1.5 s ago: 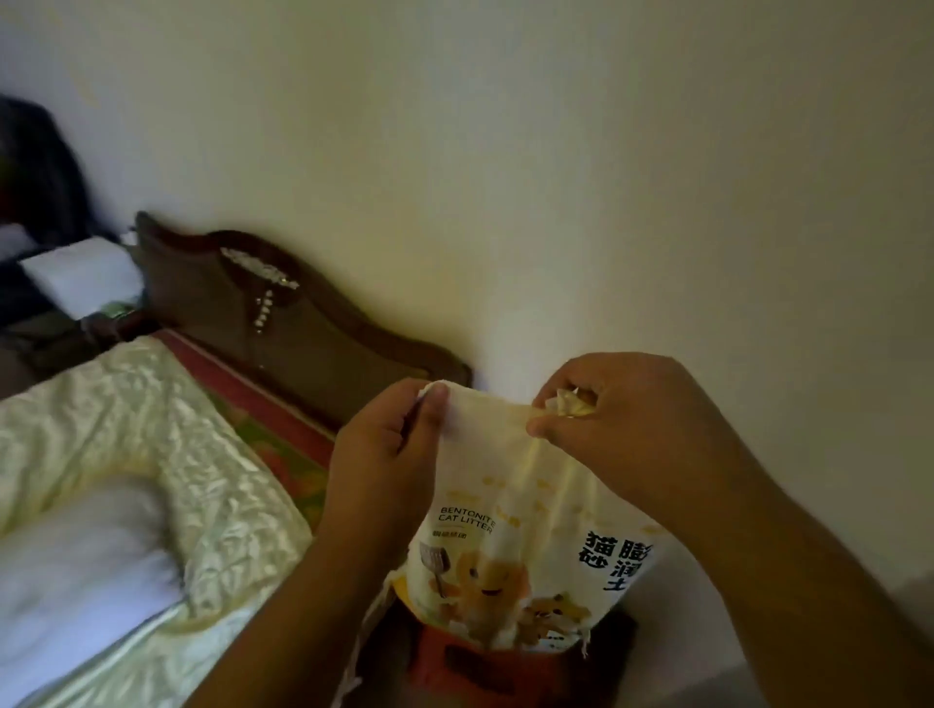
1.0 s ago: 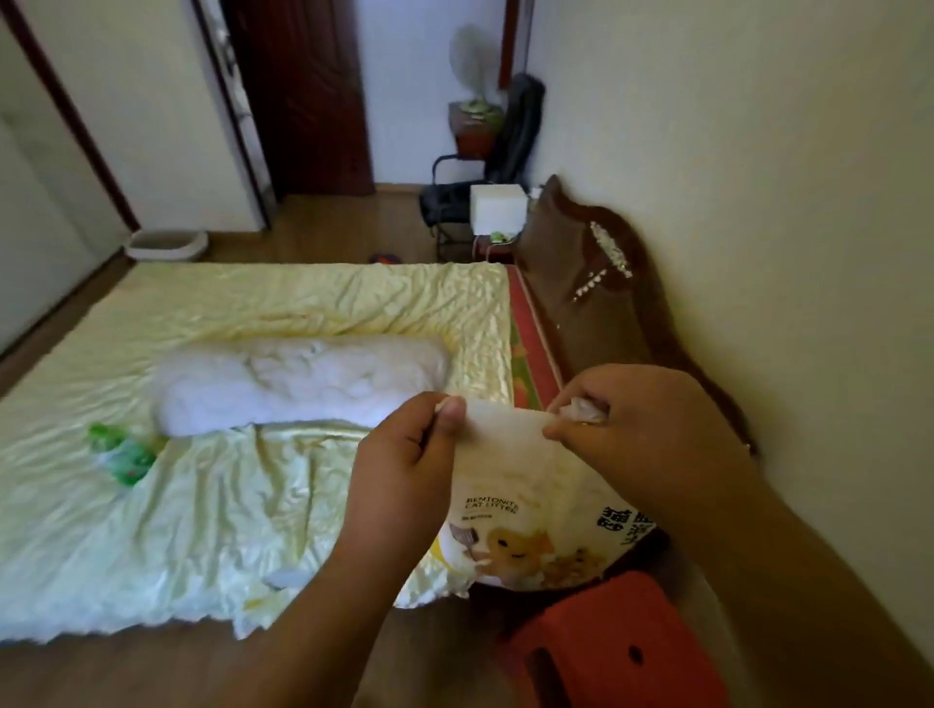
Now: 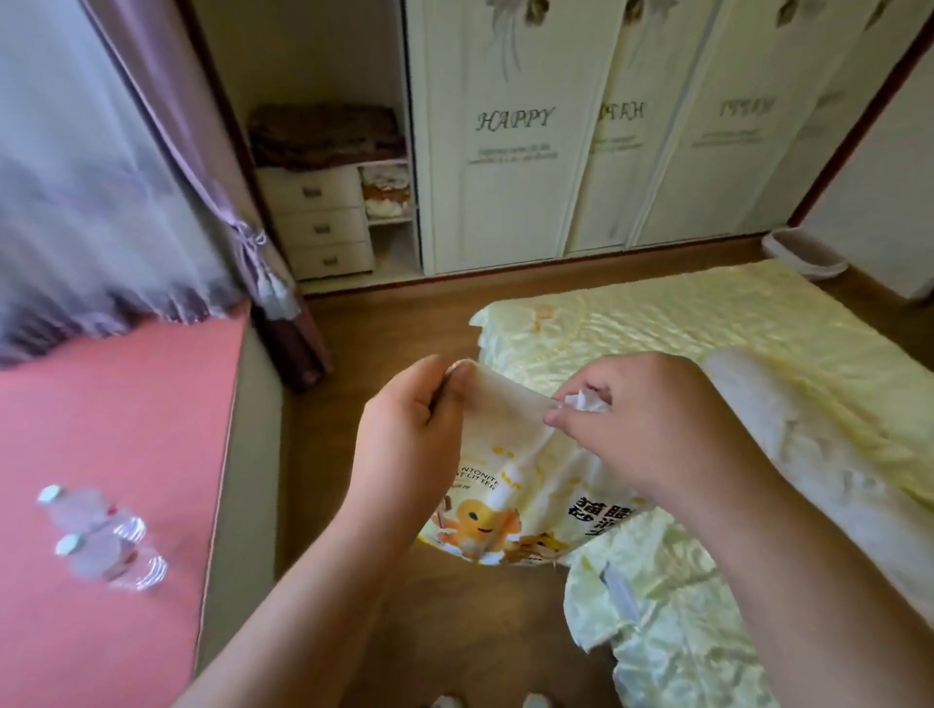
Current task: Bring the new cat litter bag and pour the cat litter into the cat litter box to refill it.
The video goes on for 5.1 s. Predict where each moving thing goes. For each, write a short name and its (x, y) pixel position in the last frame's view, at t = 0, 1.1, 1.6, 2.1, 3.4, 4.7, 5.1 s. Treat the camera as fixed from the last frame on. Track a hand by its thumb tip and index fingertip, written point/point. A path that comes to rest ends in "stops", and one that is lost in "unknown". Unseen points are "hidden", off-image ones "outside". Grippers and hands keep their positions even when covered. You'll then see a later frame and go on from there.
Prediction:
white and yellow cat litter bag: (518, 479) (420, 333) (358, 245) (367, 192) (400, 105) (498, 75) (543, 81)
left hand: (458, 367)/(448, 408) (359, 284)/(367, 306) (316, 201)/(323, 220) (323, 165)/(329, 179) (384, 83)/(389, 90) (511, 54)/(509, 62) (554, 63)/(552, 72)
right hand: (549, 411)/(560, 413) (418, 291)/(425, 291) (366, 213)/(374, 214) (364, 169)/(369, 164) (407, 91)/(409, 88) (516, 64)/(518, 64) (559, 73)/(560, 75)

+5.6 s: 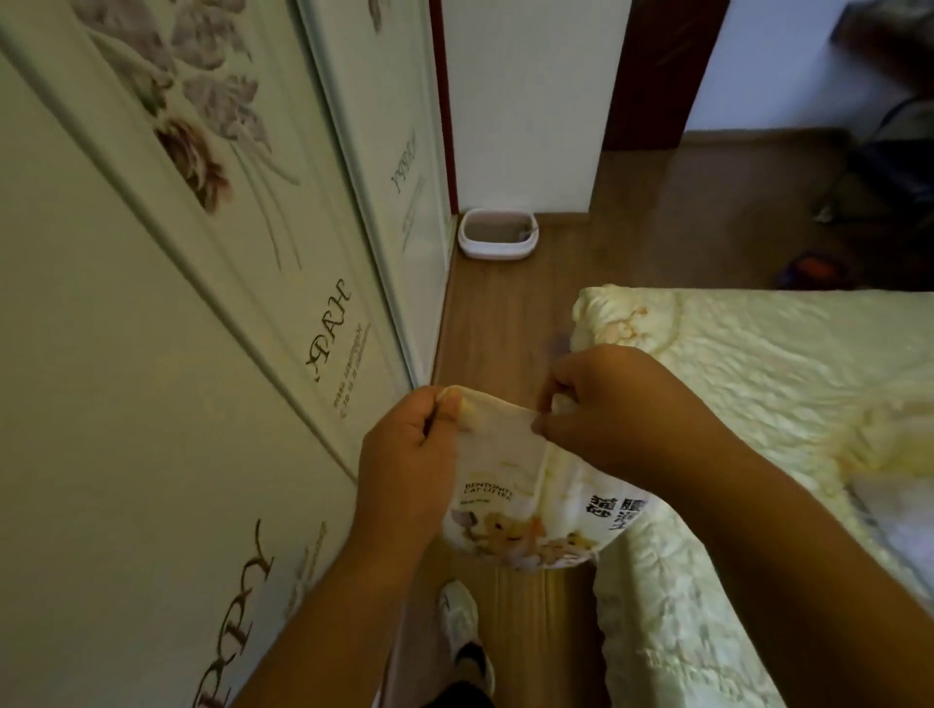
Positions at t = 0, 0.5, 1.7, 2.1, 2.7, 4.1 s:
white and yellow cat litter bag: (525, 489) (551, 313) (536, 135) (502, 108) (495, 88) (519, 98)
left hand: (451, 390)/(469, 419) (518, 229)/(529, 244) (505, 96)/(512, 106) (484, 74)/(489, 89) (474, 62)/(479, 70) (505, 88)/(508, 94)
right hand: (535, 414)/(545, 419) (562, 262)/(567, 265) (539, 104)/(541, 100) (509, 87)/(511, 84) (497, 70)/(499, 69) (528, 91)/(525, 93)

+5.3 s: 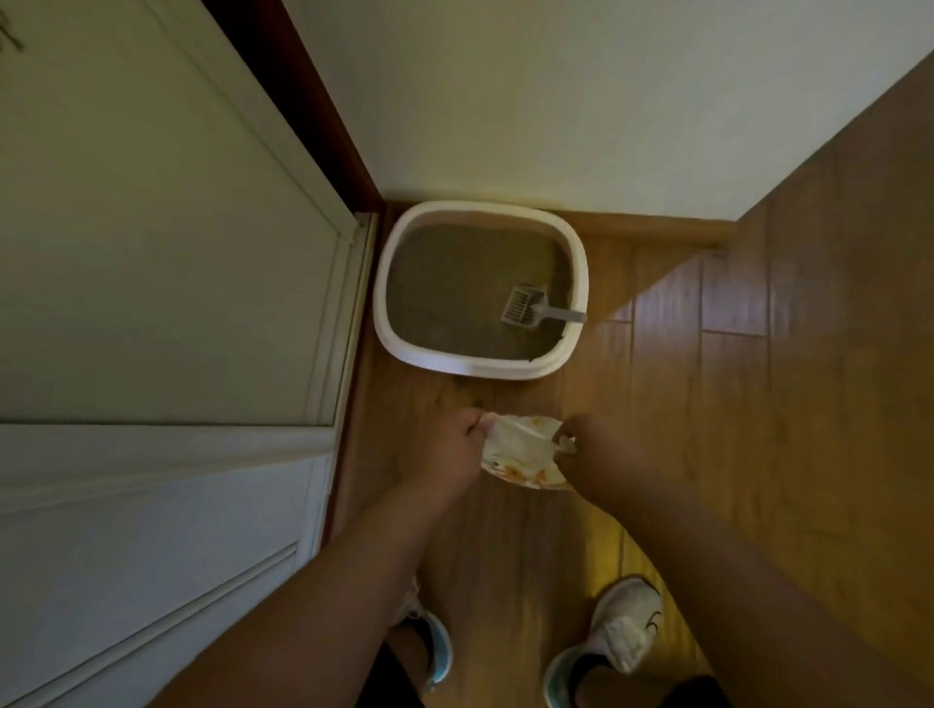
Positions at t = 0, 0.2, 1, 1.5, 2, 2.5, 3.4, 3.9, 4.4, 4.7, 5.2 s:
white and yellow cat litter bag: (521, 451) (539, 429) (557, 400) (567, 403) (565, 407) (565, 408) (583, 419) (591, 430) (594, 429) (588, 436) (577, 432)
left hand: (488, 413)/(494, 421) (505, 380)/(510, 394) (533, 339)/(535, 323) (529, 334)/(557, 312) (563, 342)/(566, 328) (541, 335)/(558, 336) (606, 366)/(642, 342) (640, 368)/(646, 351) (622, 382)/(646, 356) (644, 379)/(641, 384) (624, 371)/(610, 388)
right hand: (559, 452)/(555, 439) (567, 414)/(568, 405) (594, 357)/(588, 316) (626, 356)/(631, 340) (627, 375)/(619, 350) (635, 380)/(616, 363) (632, 370)/(627, 355) (654, 369)/(648, 358) (651, 370)/(646, 367) (652, 366)/(655, 351) (634, 403)/(629, 351)

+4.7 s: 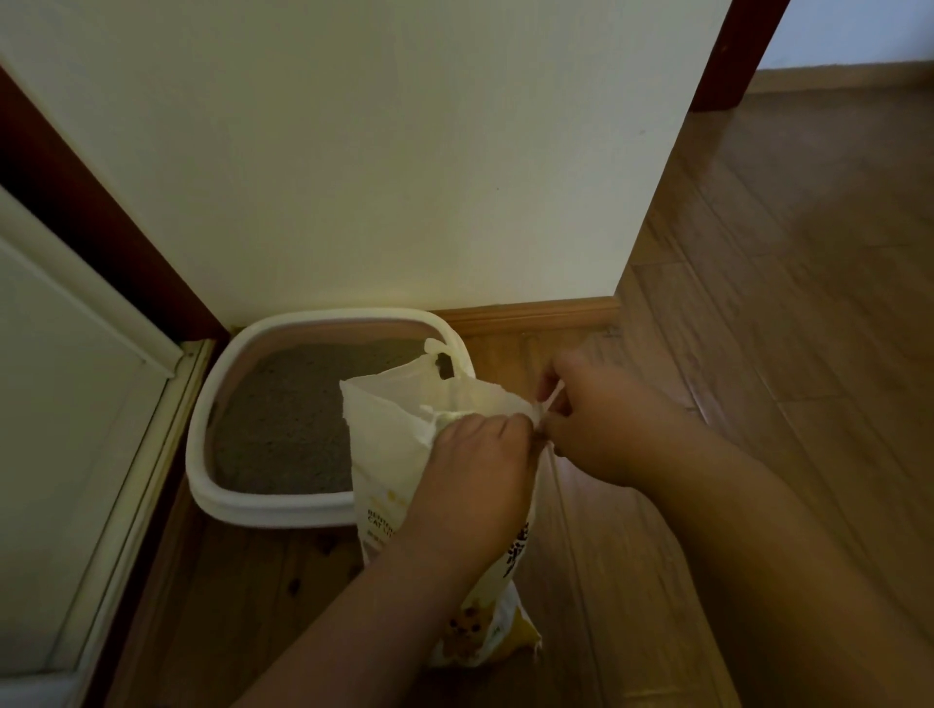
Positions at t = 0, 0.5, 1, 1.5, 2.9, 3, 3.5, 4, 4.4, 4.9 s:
white and yellow cat litter bag: (470, 562) (450, 559) (322, 531) (289, 487) (241, 472) (263, 462) (363, 423) (383, 416) (396, 403) (430, 411)
left hand: (534, 442)/(532, 452) (501, 434)/(487, 467) (349, 369)/(316, 421) (234, 290)/(145, 358) outside (26, 215)/(15, 278) (218, 222)/(207, 284) (253, 234)/(251, 286) (314, 272)/(278, 274) (324, 331)/(282, 304)
right hand: (536, 417)/(535, 394) (526, 482)/(503, 406) (409, 503)/(413, 419) (416, 552)/(402, 463) (388, 502)/(385, 466) (403, 480)/(401, 455) (478, 405)/(479, 410) (490, 394)/(487, 402) (509, 378)/(503, 383) (533, 378)/(535, 377)

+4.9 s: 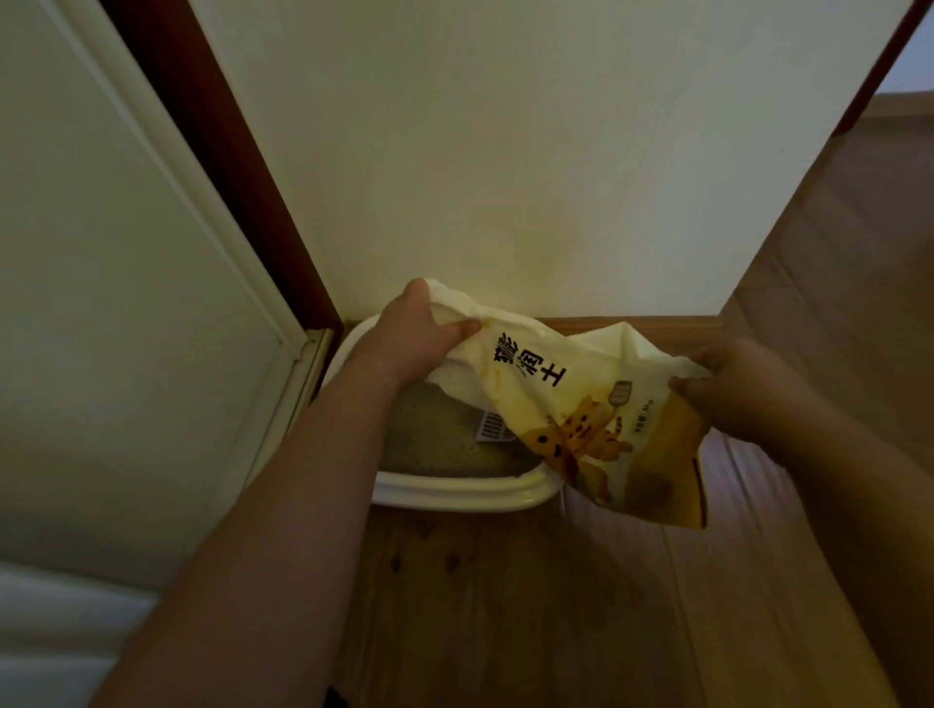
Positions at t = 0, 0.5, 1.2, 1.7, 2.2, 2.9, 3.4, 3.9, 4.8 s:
white and yellow cat litter bag: (569, 401) (557, 399) (549, 396) (552, 399) (563, 391) (571, 390) (571, 390) (547, 402) (548, 408)
left hand: (480, 318)/(438, 294) (448, 332)/(399, 322) (439, 331)/(401, 326) (432, 336)/(400, 335) (439, 336)/(408, 337) (443, 338)/(413, 344) (442, 340)/(411, 346) (420, 353)/(388, 349) (462, 306)/(441, 313)
right hand: (677, 378)/(674, 379) (666, 367)/(668, 369) (653, 352)/(666, 345) (654, 348)/(674, 345) (661, 333)/(679, 325) (663, 321)/(685, 311) (663, 323)/(685, 314) (636, 335)/(658, 324) (657, 371)/(676, 369)

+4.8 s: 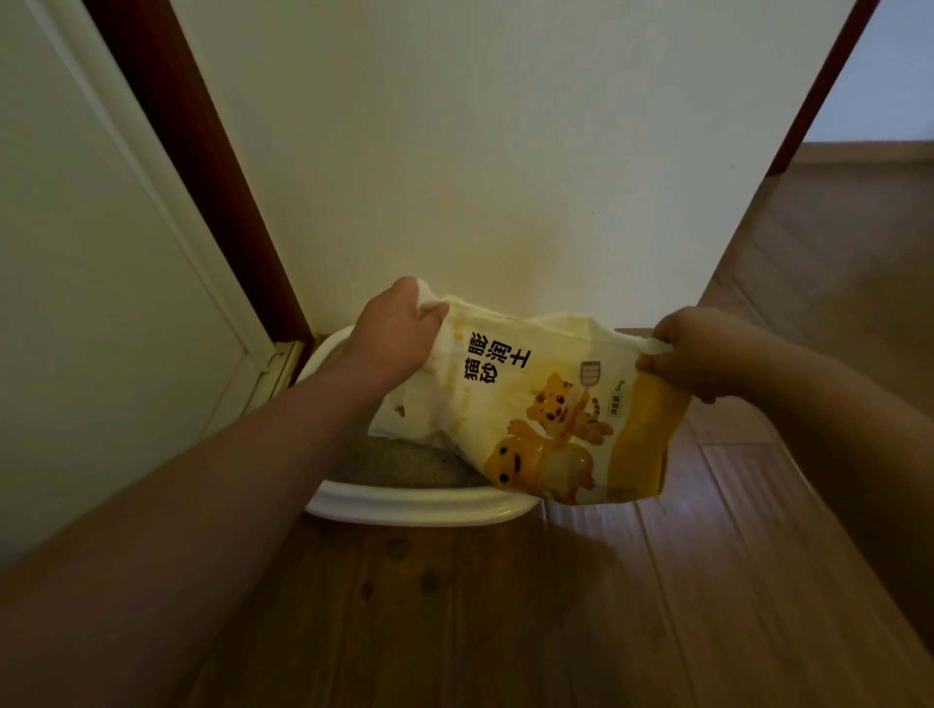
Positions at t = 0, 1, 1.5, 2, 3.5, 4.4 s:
white and yellow cat litter bag: (533, 401) (553, 422) (549, 427) (550, 428) (605, 437) (607, 448)
left hand: (443, 298)/(422, 307) (505, 309)/(482, 312) (483, 360)/(465, 356) (412, 411)/(416, 409) (494, 344)/(498, 362) (536, 360)/(533, 369)
right hand: (639, 360)/(657, 359) (515, 354)/(519, 293) (545, 324)/(533, 325) (554, 321)/(542, 321) (714, 371)/(685, 355) (657, 366)/(660, 359)

